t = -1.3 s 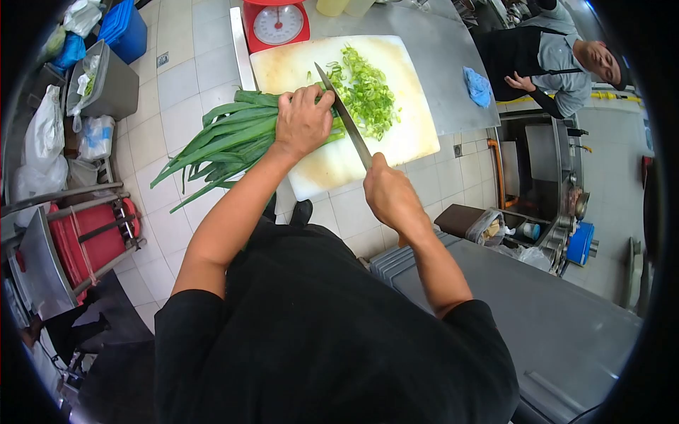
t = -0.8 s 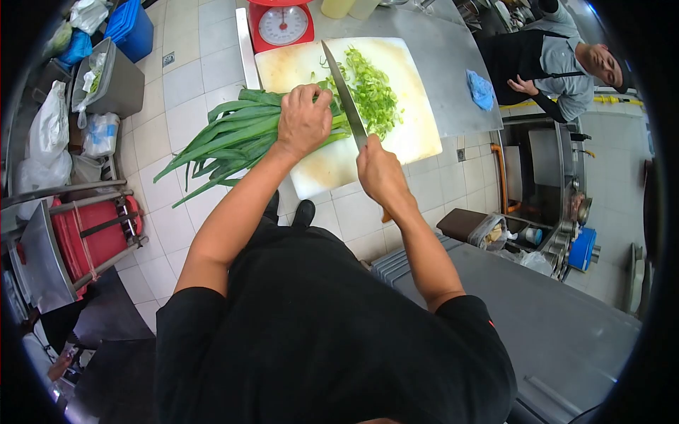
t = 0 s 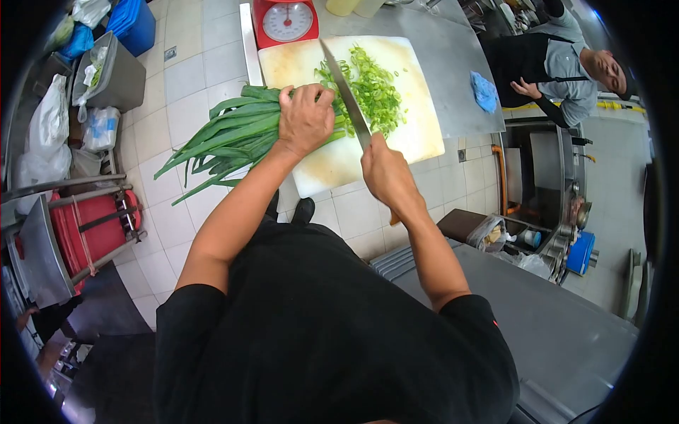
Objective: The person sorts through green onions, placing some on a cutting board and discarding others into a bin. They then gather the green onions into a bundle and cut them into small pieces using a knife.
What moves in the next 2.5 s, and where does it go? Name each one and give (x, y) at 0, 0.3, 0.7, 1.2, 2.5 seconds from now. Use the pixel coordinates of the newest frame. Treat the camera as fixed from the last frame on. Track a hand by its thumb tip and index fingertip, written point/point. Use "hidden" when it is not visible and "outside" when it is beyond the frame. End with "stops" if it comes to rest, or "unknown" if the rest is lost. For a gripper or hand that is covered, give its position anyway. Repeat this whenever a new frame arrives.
large kitchen knife: (350, 103) (335, 106) (348, 101) (334, 93) (397, 77)
right hand: (368, 148)/(376, 151) (352, 148)/(361, 151) (364, 147)/(371, 149) (344, 132)/(350, 132) (407, 113)/(415, 116)

